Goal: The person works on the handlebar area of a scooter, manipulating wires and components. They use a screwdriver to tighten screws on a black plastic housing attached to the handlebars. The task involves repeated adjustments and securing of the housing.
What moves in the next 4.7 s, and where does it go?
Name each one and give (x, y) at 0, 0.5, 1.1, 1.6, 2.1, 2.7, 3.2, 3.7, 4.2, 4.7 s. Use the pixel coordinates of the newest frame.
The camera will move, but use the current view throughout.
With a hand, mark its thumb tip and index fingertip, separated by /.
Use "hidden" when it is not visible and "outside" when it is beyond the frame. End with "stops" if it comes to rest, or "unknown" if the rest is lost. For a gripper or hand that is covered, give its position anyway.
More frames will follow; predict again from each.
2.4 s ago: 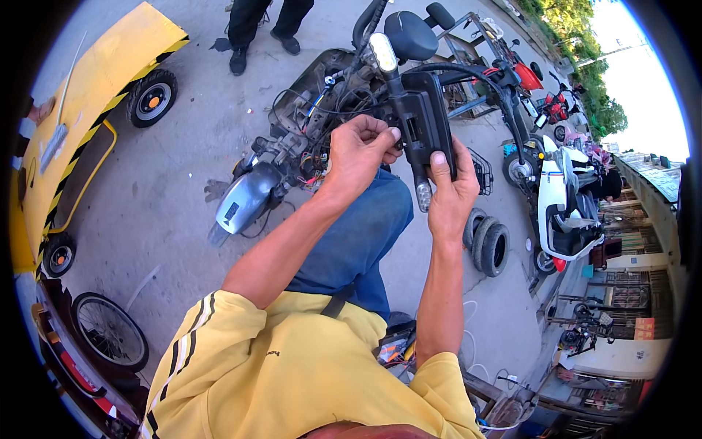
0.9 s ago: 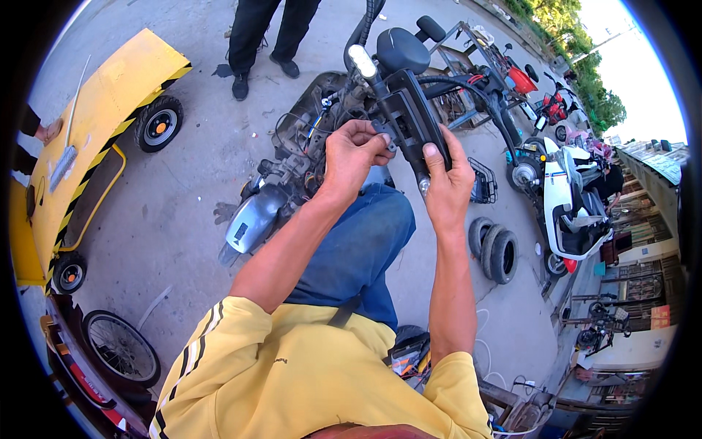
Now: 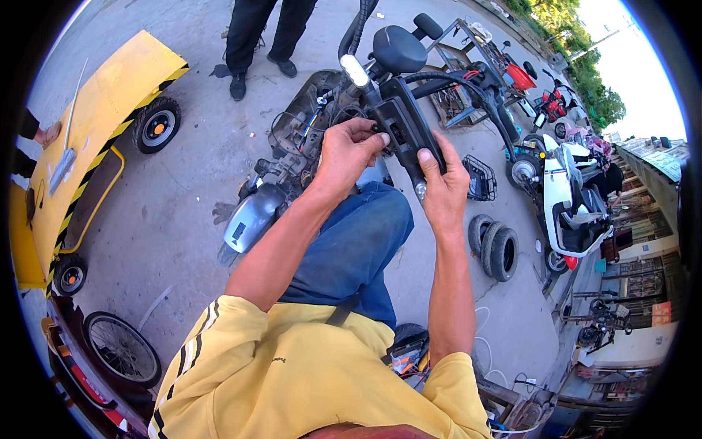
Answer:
black plastic display housing with turn signal lights: (405, 126) (412, 126) (408, 129) (403, 131) (399, 132) (394, 138) (390, 134) (383, 63) (368, 54) (367, 59)
left hand: (385, 140)/(383, 132) (376, 145)/(371, 128) (388, 145)/(388, 134) (390, 143)/(383, 133) (385, 146)/(376, 137) (382, 147)/(373, 144) (381, 143)/(365, 131) (377, 78)/(355, 66) (354, 69)/(347, 64) (353, 75)/(347, 73)
right hand: (424, 150)/(427, 132) (430, 149)/(433, 135) (424, 153)/(428, 138) (419, 155)/(424, 139) (417, 156)/(422, 138) (409, 164)/(417, 145) (408, 165)/(420, 138) (410, 91)/(417, 65) (391, 74)/(395, 51) (389, 78)/(392, 57)

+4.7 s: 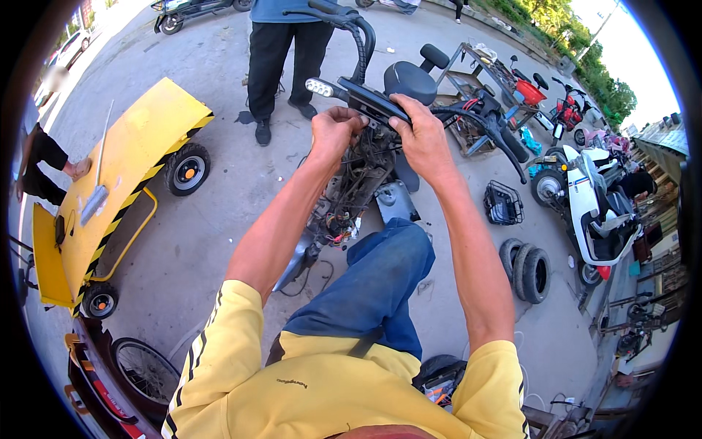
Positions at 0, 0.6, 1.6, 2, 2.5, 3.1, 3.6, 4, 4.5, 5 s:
left hand: (364, 119)/(359, 118) (361, 118)/(359, 119) (359, 135)/(353, 117) (366, 133)/(358, 117) (370, 122)/(364, 116) (369, 120)/(366, 114) (365, 116)/(364, 111) (371, 135)/(364, 123) (370, 147)/(367, 135) (356, 119)/(349, 109)

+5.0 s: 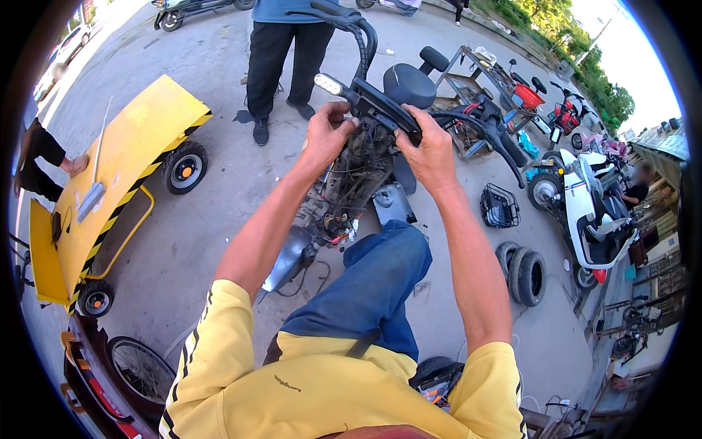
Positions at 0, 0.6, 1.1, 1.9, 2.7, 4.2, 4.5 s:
black plastic display housing with turn signal lights: (384, 110) (385, 111) (385, 110) (398, 110) (387, 116) (418, 152) (426, 194)
left hand: (355, 121)/(349, 110) (371, 143)/(361, 137) (366, 137)/(357, 131) (387, 144)/(379, 136) (402, 166)/(384, 136) (382, 180)/(380, 163) (379, 206)/(377, 189)
right hand: (399, 131)/(408, 107) (399, 131)/(408, 107) (399, 130)/(407, 106) (410, 133)/(418, 109) (405, 135)/(411, 109) (420, 187)/(439, 165) (420, 223)/(436, 210)

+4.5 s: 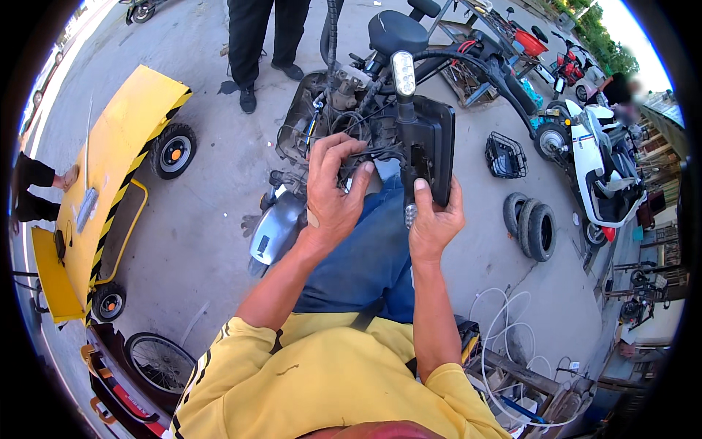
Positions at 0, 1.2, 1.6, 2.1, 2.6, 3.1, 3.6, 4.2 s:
black plastic display housing with turn signal lights: (424, 148) (410, 192) (403, 200) (406, 203) (408, 203) (415, 205) (412, 207) (399, 208)
left hand: (369, 166)/(364, 146) (411, 217)/(402, 211) (407, 226)/(397, 225) (413, 228)/(405, 226) (411, 230)/(408, 228) (418, 236)/(409, 233) (413, 236)/(403, 232) (399, 101)/(393, 66)
right hand: (419, 182)/(437, 166) (398, 220)/(411, 209) (386, 236)/(401, 225) (390, 238)/(403, 230) (392, 243)/(401, 234) (395, 244)/(406, 235) (394, 242)/(400, 234) (391, 232)/(398, 224)

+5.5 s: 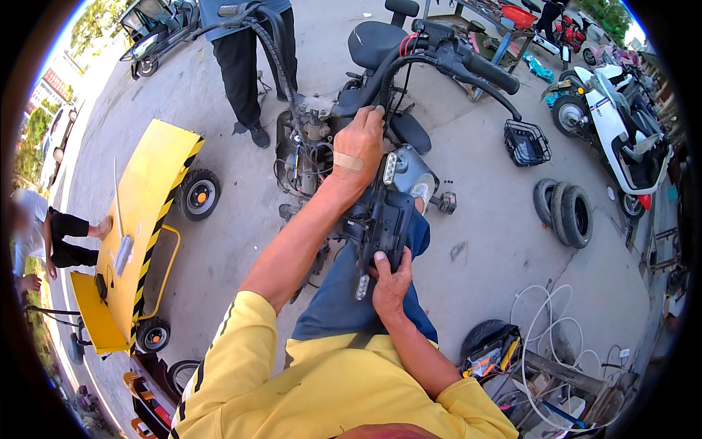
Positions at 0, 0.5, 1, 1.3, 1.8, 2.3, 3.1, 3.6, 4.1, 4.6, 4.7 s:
black plastic display housing with turn signal lights: (385, 228) (390, 227) (385, 227) (382, 225) (392, 225) (391, 225) (396, 225) (396, 225) (405, 227) stops
left hand: (380, 124)/(380, 108) (371, 132)/(376, 102) (383, 134)/(381, 92) (379, 127)/(387, 90) (367, 104)/(367, 95) (359, 124)/(358, 90) (365, 123)/(365, 104) (300, 91)/(280, 83) (289, 93)/(289, 84) (290, 88)/(296, 83) (289, 87)/(296, 85)
right hand: (380, 252)/(388, 244) (383, 252)/(392, 242) (379, 253)/(388, 243) (376, 252)/(385, 243) (387, 248)/(396, 241) (384, 249)/(393, 240) (392, 249)/(399, 241) (393, 248)/(401, 239) (400, 250)/(408, 242) stops

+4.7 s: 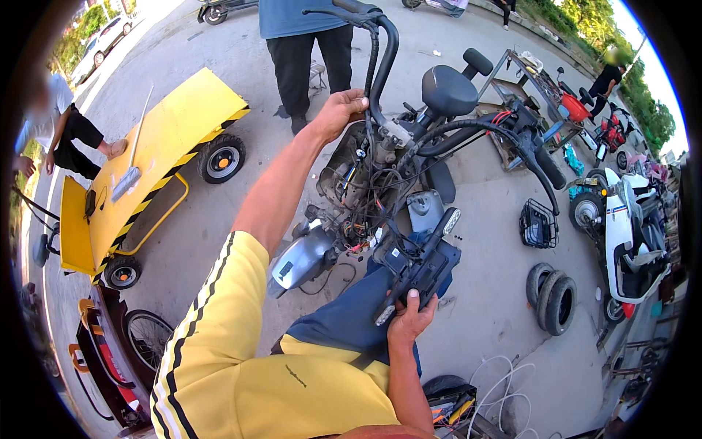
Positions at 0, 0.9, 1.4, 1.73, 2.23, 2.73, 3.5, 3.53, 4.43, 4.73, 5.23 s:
black plastic display housing with turn signal lights: (424, 270) (425, 267) (424, 268) (420, 267) (412, 263) (411, 263) (414, 266) (416, 265) (418, 263) (409, 262) (404, 258)
left hand: (366, 100)/(372, 101) (365, 96)/(376, 104) (368, 119)/(364, 101) (411, 156)/(415, 140) (429, 175)/(433, 163) (439, 165)/(436, 159) (429, 154)/(423, 132) (429, 153)/(423, 131) (436, 149)/(457, 106) (439, 138)/(458, 113) (449, 161)/(463, 134)
right hand: (414, 290)/(424, 283) (411, 288)/(419, 282) (410, 289)/(416, 285) (406, 289)/(413, 283) (398, 286)/(406, 279) (397, 284)/(405, 278) (403, 286)/(410, 280) (404, 286)/(410, 280) (404, 284)/(411, 277) (396, 283)/(404, 276) (394, 280)/(401, 273)

